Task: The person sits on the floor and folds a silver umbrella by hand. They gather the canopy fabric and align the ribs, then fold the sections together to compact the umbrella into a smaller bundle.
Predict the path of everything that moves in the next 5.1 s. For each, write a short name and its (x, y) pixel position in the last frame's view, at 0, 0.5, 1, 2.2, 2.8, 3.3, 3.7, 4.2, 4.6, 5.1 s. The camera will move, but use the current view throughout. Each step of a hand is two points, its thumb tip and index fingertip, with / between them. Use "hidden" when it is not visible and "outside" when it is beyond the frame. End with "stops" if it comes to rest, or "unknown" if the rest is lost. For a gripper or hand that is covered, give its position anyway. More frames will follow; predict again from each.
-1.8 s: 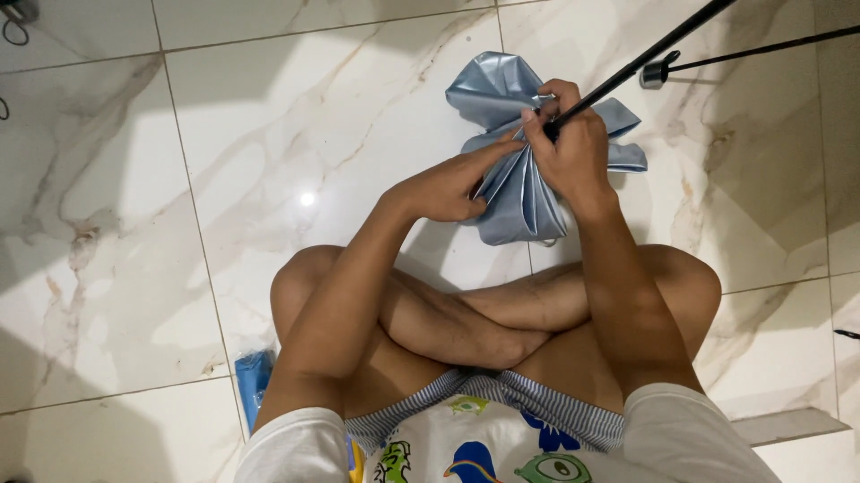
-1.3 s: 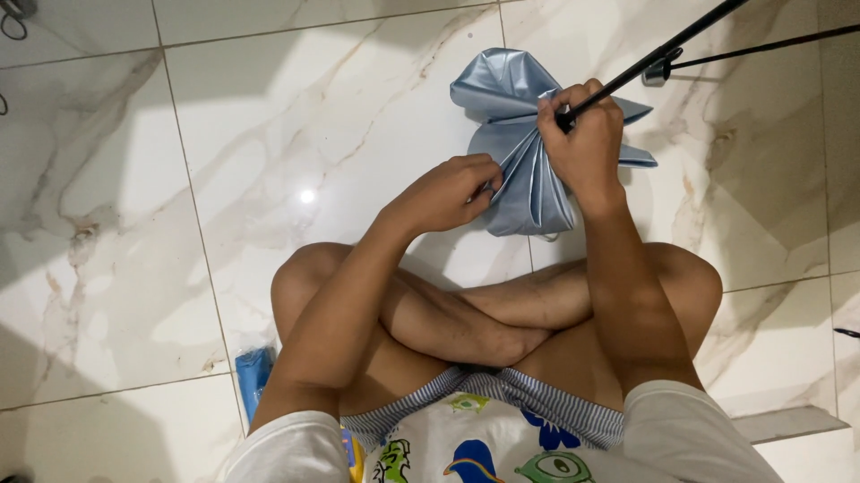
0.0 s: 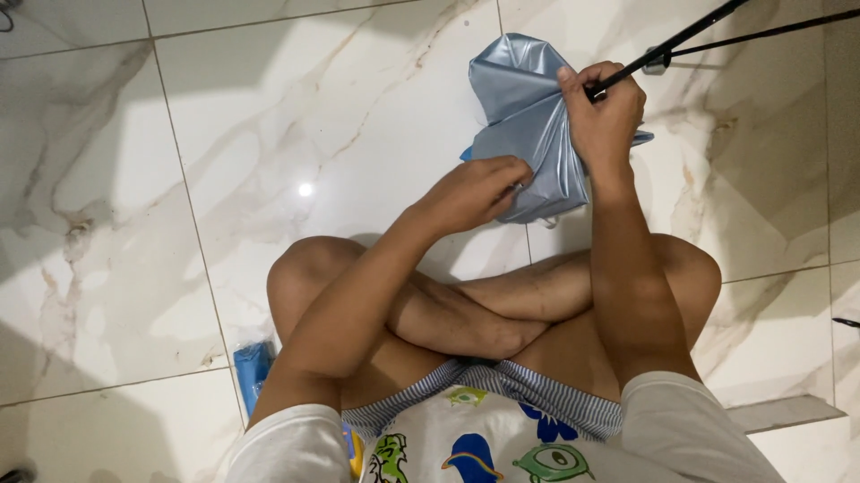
silver and blue folding umbrella: (540, 123) (534, 116) (524, 101) (533, 94) (520, 95) (523, 95) (516, 95) (510, 89) (515, 90) (547, 96)
left hand: (501, 194)/(519, 188) (526, 173)/(513, 168) (406, 70)/(402, 77) (415, 70)/(414, 74) (431, 84)/(424, 97) (436, 89)/(423, 98) (434, 85)/(413, 83) (429, 85)/(408, 78) (434, 81)/(412, 72) (414, 102)/(415, 76)
right hand: (564, 69)/(576, 87) (581, 73)/(590, 93) (617, 63)/(616, 94) (632, 63)/(633, 89) (616, 67)/(613, 76) (614, 64)/(605, 68) (607, 74)/(597, 86) (593, 70)/(595, 65) (606, 65)/(612, 70) (581, 87)/(600, 90)

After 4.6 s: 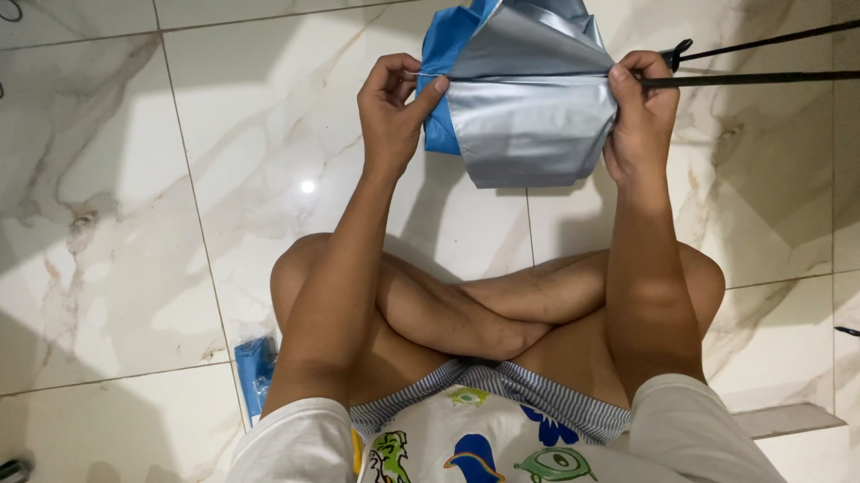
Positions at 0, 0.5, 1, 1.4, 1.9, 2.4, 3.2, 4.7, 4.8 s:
silver and blue folding umbrella: (524, 91) (555, 98) (529, 122) (528, 119) (520, 123) (531, 121) (542, 117) stops
left hand: (443, 80)/(421, 71) (422, 101)/(424, 75) (496, 148)/(512, 136) (479, 133)/(498, 117) (432, 151)/(460, 130) (451, 121)/(476, 105) (440, 106)/(433, 108) (463, 119)/(478, 111) (460, 120)/(482, 113)
right hand: (615, 69)/(621, 74) (590, 89)/(609, 93) (529, 132)/(536, 119) (528, 132)/(533, 118) (522, 130)/(525, 119) (544, 121)/(547, 112) (558, 114)/(567, 108) (551, 114)/(561, 112) (549, 115)/(561, 112)

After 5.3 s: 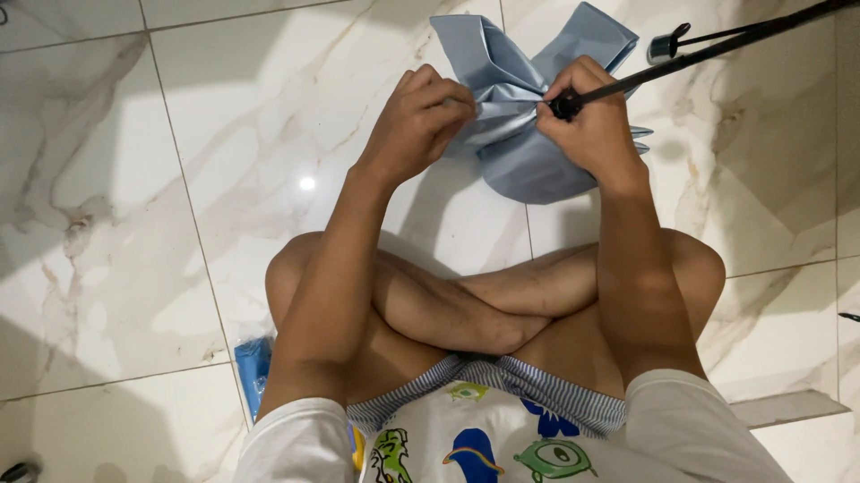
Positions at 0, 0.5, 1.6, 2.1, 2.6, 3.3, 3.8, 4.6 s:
silver and blue folding umbrella: (532, 110) (522, 114) (524, 114) (523, 115) (506, 124) (510, 120) (518, 118) (530, 112)
left hand: (468, 110)/(472, 117) (464, 151)/(459, 150) (447, 156)/(453, 143) (451, 145)/(438, 146) (427, 145)/(423, 131) (425, 132)/(425, 128) (428, 148)/(434, 150) (441, 134)/(441, 132)
right hand: (543, 104)/(553, 101) (527, 113)/(536, 108) (537, 110)/(544, 108) (533, 110)/(540, 106) (511, 124)/(516, 119) (510, 122)/(521, 118) (517, 114)/(529, 110) (536, 105)/(544, 101)

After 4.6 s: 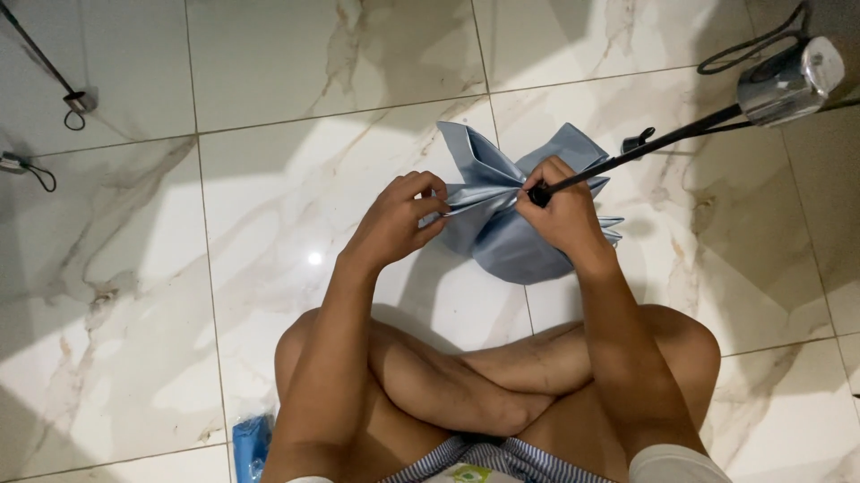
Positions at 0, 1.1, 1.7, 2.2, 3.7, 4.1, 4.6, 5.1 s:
left hand: (442, 219)/(442, 217) (451, 212)/(453, 209) (476, 240)/(462, 242) (457, 231)/(451, 234) (431, 220)/(434, 213) (448, 226)/(462, 212) (443, 220)/(459, 201) (462, 226)/(483, 205)

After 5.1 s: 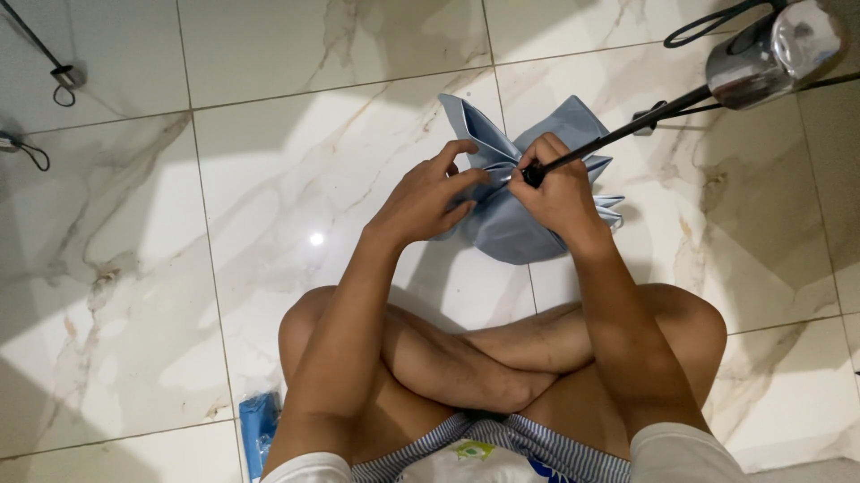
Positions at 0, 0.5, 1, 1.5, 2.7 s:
silver and blue folding umbrella: (512, 181) (508, 184) (511, 181) (519, 179) (490, 167)
left hand: (465, 204)/(487, 182) (463, 204)/(483, 180) (437, 201)/(437, 191) (439, 196)/(451, 197) (398, 145)/(384, 144)
right hand: (518, 173)/(527, 170) (513, 176)/(521, 174) (518, 174)/(527, 170) (526, 164)/(536, 165) (543, 148)/(545, 155)

